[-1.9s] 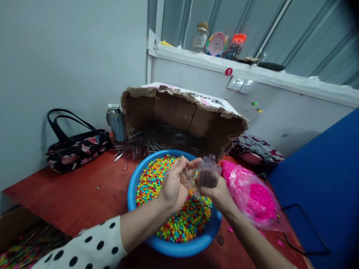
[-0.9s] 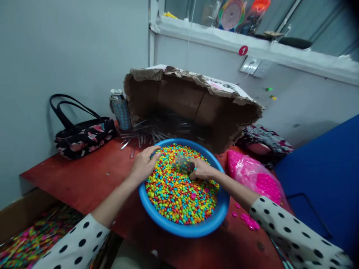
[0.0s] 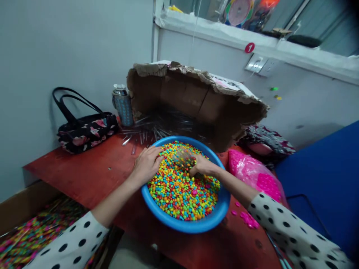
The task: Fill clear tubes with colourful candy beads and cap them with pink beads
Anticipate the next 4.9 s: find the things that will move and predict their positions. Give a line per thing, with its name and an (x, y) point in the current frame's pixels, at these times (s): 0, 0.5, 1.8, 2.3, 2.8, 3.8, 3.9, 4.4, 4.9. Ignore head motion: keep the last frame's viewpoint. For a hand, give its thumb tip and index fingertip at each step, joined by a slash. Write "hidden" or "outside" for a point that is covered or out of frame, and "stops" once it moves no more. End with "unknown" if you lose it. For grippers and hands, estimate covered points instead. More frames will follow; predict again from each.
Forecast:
bunch of clear plastic tubes: (185, 160) (185, 165) (192, 153) (185, 164) (200, 154) (185, 161) (184, 157) (192, 152) (190, 152)
left hand: (162, 157)/(164, 151) (163, 157)/(164, 152) (160, 157)/(164, 153) (160, 157)/(163, 153) (171, 153)/(176, 149) (170, 140)/(170, 146) (170, 141)/(169, 145) (180, 152)/(179, 153) (172, 142)/(172, 146)
right hand: (191, 175)/(186, 168) (197, 172)/(192, 168) (192, 172)/(185, 162) (197, 172)/(193, 168) (196, 170)/(192, 160) (188, 173)/(183, 168) (187, 172)/(182, 164) (189, 170)/(187, 163) unknown

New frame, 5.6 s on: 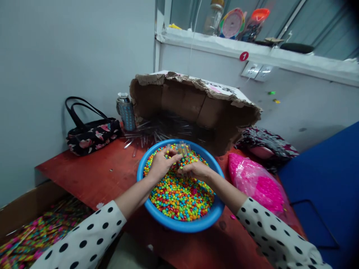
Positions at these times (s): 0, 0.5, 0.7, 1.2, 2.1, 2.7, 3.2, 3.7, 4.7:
bunch of clear plastic tubes: (183, 154) (188, 155) (191, 166) (189, 154) (186, 154) (187, 153) (193, 166) (187, 157) (185, 154)
left hand: (181, 155)/(177, 156) (176, 151)/(175, 150) (170, 147)/(170, 146) (180, 152)/(177, 153) (182, 154)/(180, 152) (180, 150)/(176, 148) (178, 148)/(176, 145) (173, 147)/(171, 149) (178, 153)/(175, 149)
right hand: (180, 172)/(177, 165) (188, 170)/(186, 166) (199, 173)/(194, 168) (184, 170)/(182, 164) (180, 170)/(178, 161) (180, 167)/(181, 157) (202, 170)/(202, 166) (185, 171)/(186, 167) (181, 169)/(179, 163)

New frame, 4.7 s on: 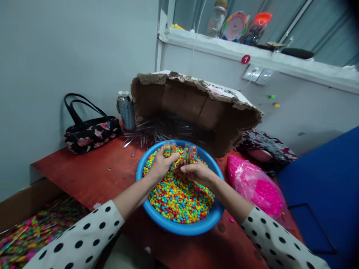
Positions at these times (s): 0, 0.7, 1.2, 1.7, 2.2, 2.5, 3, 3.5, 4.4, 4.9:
bunch of clear plastic tubes: (186, 155) (179, 155) (159, 149) (167, 153) (165, 151) (164, 150) (160, 149) (164, 152) (161, 152) (171, 157)
left hand: (179, 154)/(176, 150) (186, 160)/(183, 154) (170, 147)/(171, 150) (178, 152)/(173, 150) (179, 151)/(171, 148) (177, 150)/(169, 148) (174, 148)/(170, 148) (175, 151)/(175, 150) (173, 150)/(170, 147) (181, 158)/(182, 154)
right hand: (182, 170)/(180, 164) (176, 170)/(177, 165) (178, 168)/(179, 165) (191, 168)/(191, 163) (179, 177)/(178, 162) (196, 164)/(191, 159) (185, 165)/(184, 162) (181, 163)/(180, 164) (185, 164)/(186, 159) (175, 163)/(180, 161)

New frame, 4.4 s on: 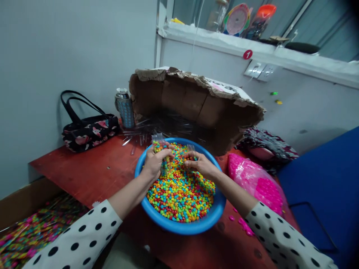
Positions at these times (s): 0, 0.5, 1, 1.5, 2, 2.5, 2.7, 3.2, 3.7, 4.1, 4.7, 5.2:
bunch of clear plastic tubes: (160, 150) (170, 155) (165, 154) (163, 151) (165, 155) (161, 151) (158, 151) (165, 153) (158, 150) (159, 150) (164, 154) (163, 152)
left hand: (172, 148)/(169, 146) (180, 156)/(182, 153) (177, 153)/(174, 149) (175, 150)/(173, 147) (176, 153)/(172, 146) (173, 151)/(169, 147) (169, 150)/(166, 145) (176, 153)/(173, 149) (168, 147)/(163, 142) (170, 149)/(167, 146) (176, 150)/(169, 147) (175, 151)/(169, 146)
right hand: (185, 162)/(185, 158) (174, 162)/(179, 159) (196, 168)/(195, 168) (187, 169)/(185, 166) (189, 161)/(188, 156) (195, 165)/(192, 165) (184, 171)/(180, 167) (180, 157)/(179, 152) (189, 170)/(181, 169) (183, 158)/(184, 154) (178, 155)/(181, 159) (194, 173)/(189, 175)

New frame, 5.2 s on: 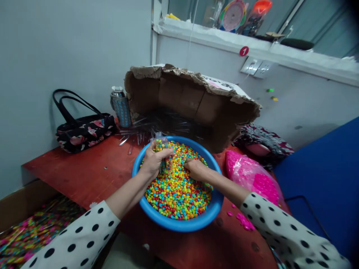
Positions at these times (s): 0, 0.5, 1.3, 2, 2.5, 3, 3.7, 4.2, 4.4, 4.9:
bunch of clear plastic tubes: (162, 150) (161, 150) (165, 152) (175, 154) (194, 155) outside (233, 237) (232, 232) (230, 228) (224, 219)
candy-filled tube with pink cap: hidden hidden hidden hidden hidden hidden hidden hidden (254, 237) (251, 229)
left hand: (174, 149)/(167, 144) (173, 148)/(167, 144) (177, 152)/(173, 148) (184, 154)/(178, 148) (207, 161)/(197, 146) outside/(278, 255) (247, 261)/(237, 229) (244, 251)/(234, 222) (241, 248)/(233, 219) (233, 236)/(232, 211)
right hand: (192, 171)/(188, 173) (182, 160)/(181, 152) (187, 154)/(186, 153) (191, 151)/(191, 150) (233, 175)/(232, 173) (244, 214)/(237, 211) (254, 231)/(245, 226) (248, 237)/(244, 223) (246, 232)/(242, 223) (251, 217)/(247, 208)

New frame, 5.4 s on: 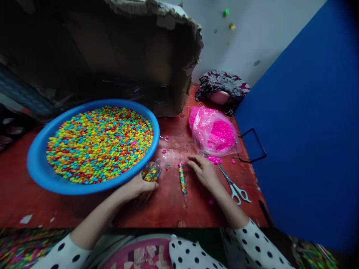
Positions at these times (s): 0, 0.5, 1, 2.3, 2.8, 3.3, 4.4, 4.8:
bunch of clear plastic tubes: (151, 173) (152, 185) (159, 184) (155, 180) (146, 191) (145, 194) (150, 190) (152, 187)
candy-filled tube with pink cap: hidden hidden hidden (164, 188) (158, 195) stops
left hand: (159, 183)/(157, 172) (161, 186)/(158, 172) (167, 184)/(165, 171) (165, 186)/(160, 172) (154, 187)/(151, 176) (153, 189)/(148, 174) (157, 185)/(152, 175) (159, 184)/(155, 177)
right hand: (190, 162)/(187, 158) (163, 154)/(160, 154) (174, 169)/(173, 165) (179, 170)/(178, 166) (167, 146)/(165, 146) (165, 172)/(166, 173) (166, 138)/(163, 138) (168, 139)/(167, 140)

